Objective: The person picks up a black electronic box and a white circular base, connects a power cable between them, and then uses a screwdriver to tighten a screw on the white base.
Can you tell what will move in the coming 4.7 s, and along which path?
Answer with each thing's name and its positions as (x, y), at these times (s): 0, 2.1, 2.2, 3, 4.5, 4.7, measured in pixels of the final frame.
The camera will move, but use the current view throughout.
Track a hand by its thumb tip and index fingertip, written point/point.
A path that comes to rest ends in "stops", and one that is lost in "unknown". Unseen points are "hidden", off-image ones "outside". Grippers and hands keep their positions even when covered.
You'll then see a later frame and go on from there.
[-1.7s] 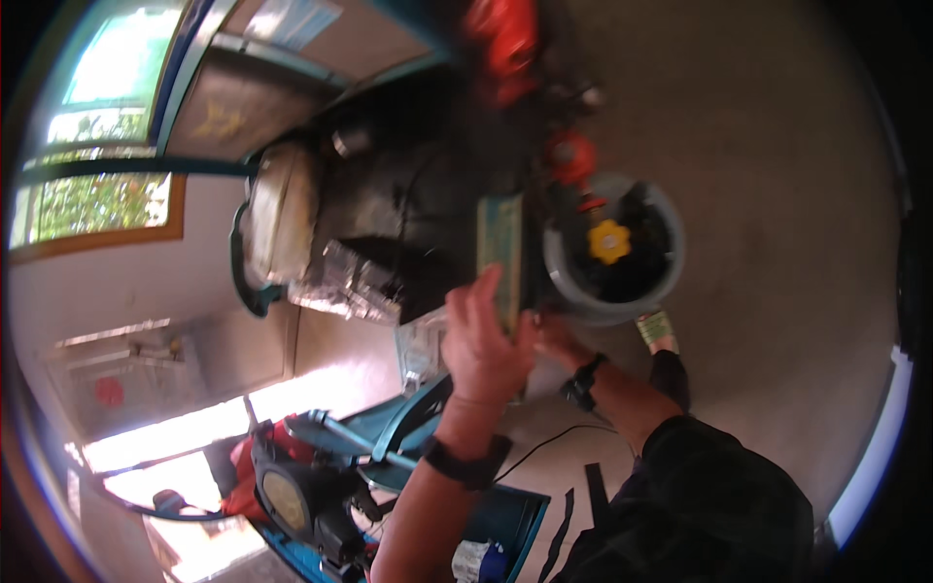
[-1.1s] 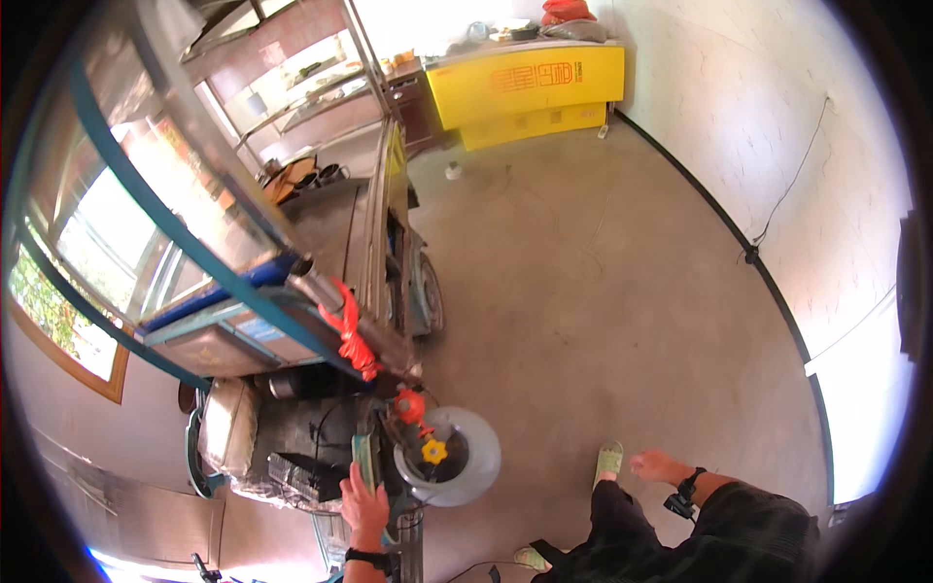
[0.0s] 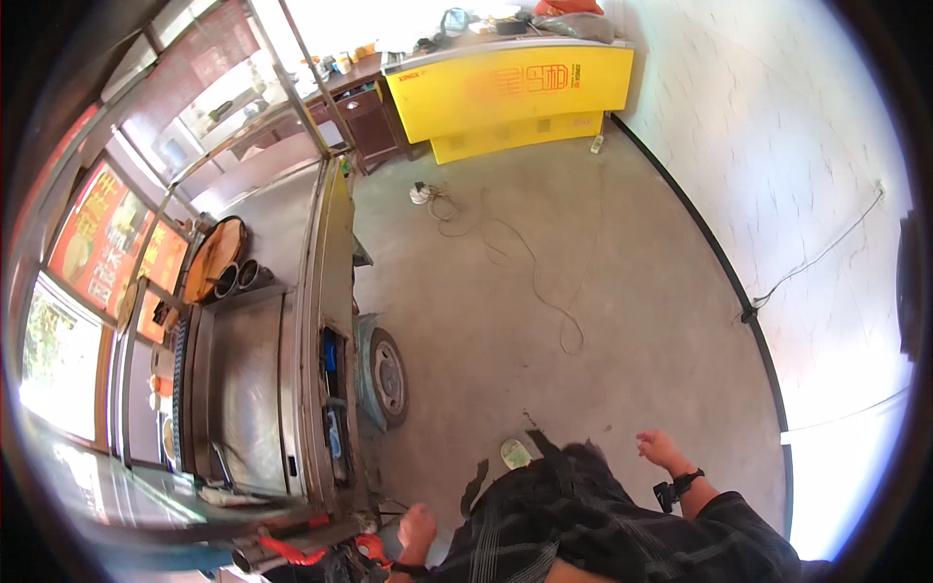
left hand: (431, 510)/(422, 501) (419, 209)/(417, 210) (419, 211)/(417, 211) (414, 217)/(415, 217) (416, 217)/(418, 217) (424, 224)/(426, 223)
right hand: (637, 444)/(634, 437) (491, 163)/(493, 166) (483, 163)/(485, 166) (435, 215)/(437, 198) (438, 209)/(439, 206) (443, 199)/(443, 197)

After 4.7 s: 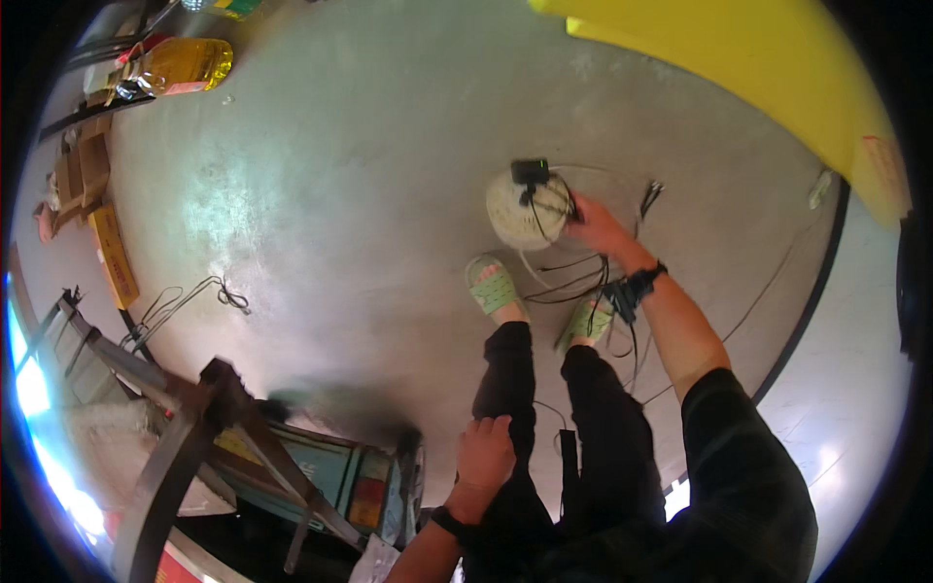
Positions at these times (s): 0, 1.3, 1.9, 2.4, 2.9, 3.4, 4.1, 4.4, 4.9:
white round extension socket reel: (528, 207) outside outside outside outside outside outside outside outside
black power cable with plug: hidden hidden hidden hidden outside outside outside outside (368, 562)
left hand: (503, 428)/(507, 414) (656, 554)/(649, 548) (619, 565)/(618, 561) (575, 573)/(574, 570) outside outside outside outside/(368, 582) (372, 557)/(366, 551)
right hand: (558, 222)/(553, 189) outside outside outside outside outside outside outside outside

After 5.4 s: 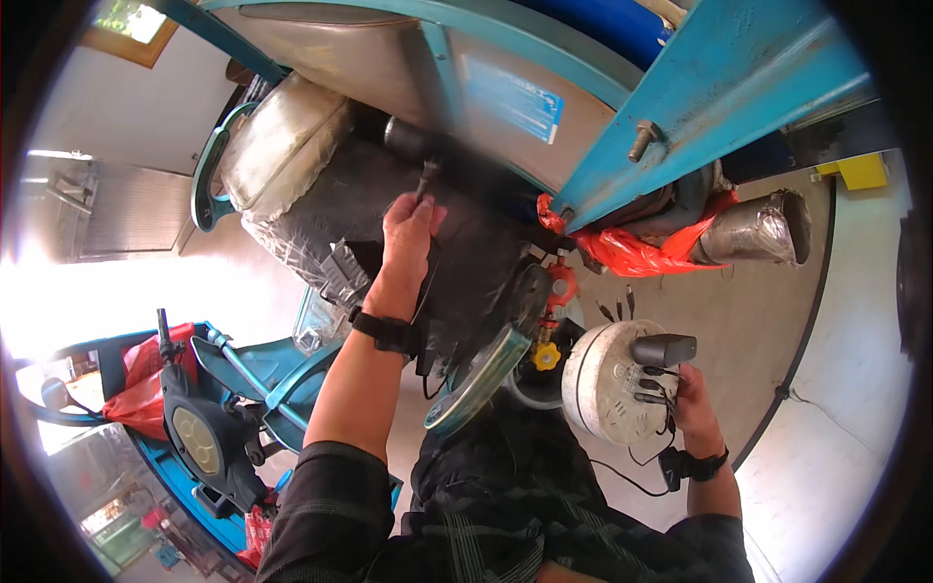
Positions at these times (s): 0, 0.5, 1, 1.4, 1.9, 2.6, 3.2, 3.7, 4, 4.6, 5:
white round extension socket reel: (618, 382) (562, 330) (457, 264) (455, 244) (472, 247) (448, 259) stops
black power cable with plug: (426, 181) (64, 319) (75, 409) (137, 420) (246, 372) (436, 306) (441, 269) (452, 267) (456, 265) (455, 272) (473, 252)
left hand: (428, 198)/(432, 201) (39, 314)/(39, 300) (64, 398)/(58, 376) (144, 406)/(153, 374) (285, 386)/(300, 365) (480, 350)/(479, 327) (467, 406)/(466, 382) (456, 410)/(457, 386) (456, 411)/(456, 387) (459, 414)/(460, 389) (471, 416)/(469, 394)
right hand: (648, 395)/(646, 360) (598, 352)/(590, 291) (485, 264)/(459, 218) (473, 244)/(451, 207) (504, 249)/(477, 220) (441, 308)/(443, 297) (445, 259)/(463, 256) (463, 257)/(472, 252) (466, 254)/(476, 250) (463, 262)/(475, 260) (479, 239)/(488, 236)

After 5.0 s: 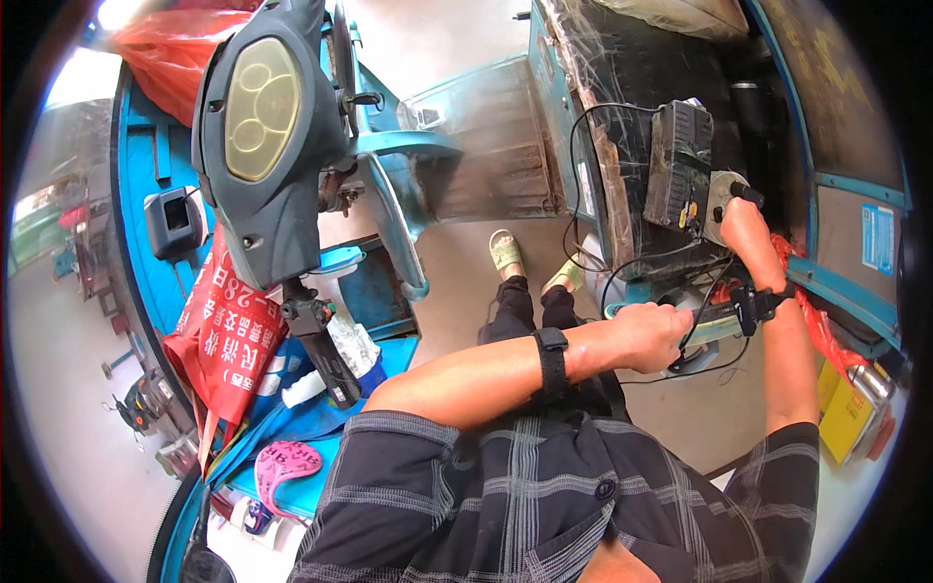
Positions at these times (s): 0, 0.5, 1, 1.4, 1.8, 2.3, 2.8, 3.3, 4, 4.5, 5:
black battery charger box: (679, 166) (679, 166) (679, 166) (679, 166) (679, 166) (679, 166) (679, 166) (677, 133) (628, 149) (669, 144) (677, 162)
left hand: (666, 347)/(671, 325) (643, 353)/(651, 332) (627, 356)/(634, 337) (640, 234)/(628, 206) (635, 210)/(612, 184) (615, 221)/(600, 208) (660, 208)/(626, 174) (698, 189)/(655, 102) (625, 151)/(576, 86) (681, 180)/(635, 100) (678, 196)/(649, 163)
right hand: (729, 210)/(729, 214) (781, 285)/(780, 275) (690, 404)/(687, 398) (699, 396)/(697, 390) (683, 411)/(680, 406) (701, 408)/(699, 399) (687, 412)/(684, 404) (660, 414)/(656, 404) (652, 419)/(650, 410) (666, 416)/(663, 407) (691, 423)/(689, 413)

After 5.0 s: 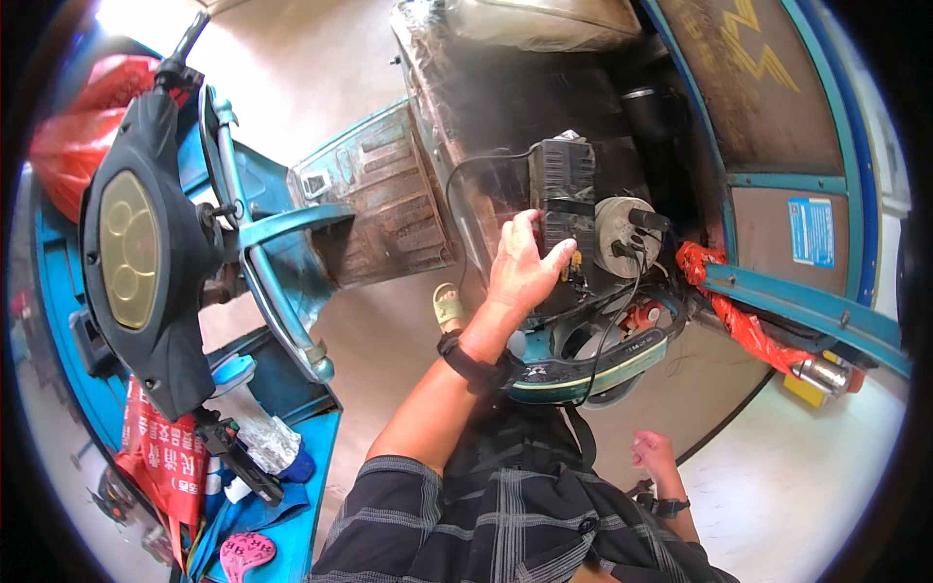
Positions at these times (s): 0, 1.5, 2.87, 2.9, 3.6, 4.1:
black battery charger box: (563, 204) (588, 226) (544, 204) (537, 203) (524, 229) (525, 214)
left hand: (568, 240)/(533, 209) (524, 264)/(515, 237) (555, 249)/(531, 213) (548, 248)/(528, 212) (487, 257)/(495, 227) (509, 200)/(518, 181)
right hand: (633, 439)/(629, 430) (599, 234)/(628, 171) (552, 258)/(578, 192) (546, 262)/(569, 199) (497, 302)/(504, 251) (499, 340)/(510, 285)

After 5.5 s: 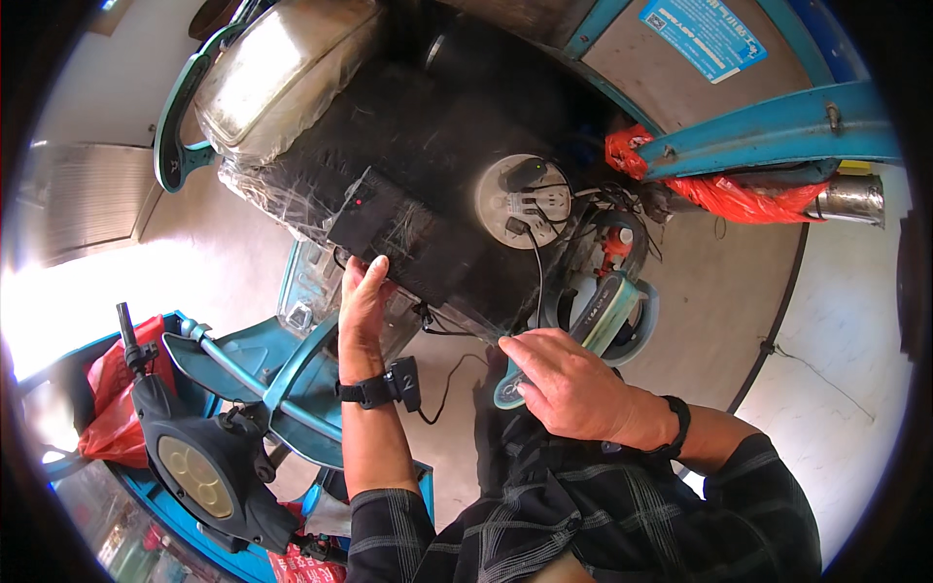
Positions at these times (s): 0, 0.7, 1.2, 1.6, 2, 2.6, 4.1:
left hand: (381, 249)/(379, 233) (380, 242)/(381, 239) (460, 387)/(495, 331) (744, 431)/(730, 389) (744, 398)/(725, 353) (635, 383)/(619, 364) (622, 396)/(610, 372)

